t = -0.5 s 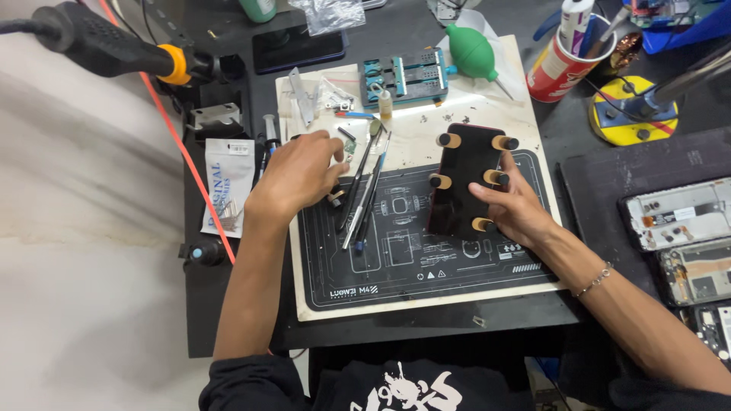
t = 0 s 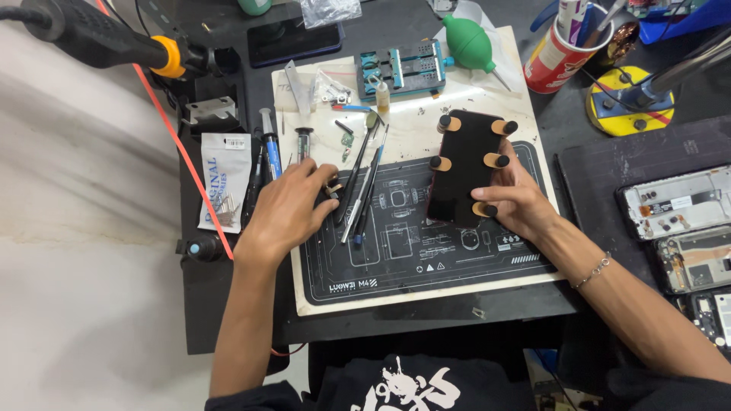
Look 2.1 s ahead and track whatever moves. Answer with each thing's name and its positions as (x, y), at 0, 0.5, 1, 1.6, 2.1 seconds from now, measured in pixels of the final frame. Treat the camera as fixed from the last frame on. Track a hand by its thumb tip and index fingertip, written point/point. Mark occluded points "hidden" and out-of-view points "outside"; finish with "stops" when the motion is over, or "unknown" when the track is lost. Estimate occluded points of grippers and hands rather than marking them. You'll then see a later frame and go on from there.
small tan and black screw clamp: (332, 190) (338, 174) (411, 185) (428, 195) (434, 199)
left hand: (333, 204)/(330, 174) (340, 180)/(329, 180) (408, 190)/(406, 178) (422, 198)/(428, 178) (431, 206)/(430, 189)
right hand: (479, 199)/(482, 126) (483, 184)/(477, 146) (474, 209)/(480, 137) (473, 209)/(498, 137) (473, 211)/(497, 127)

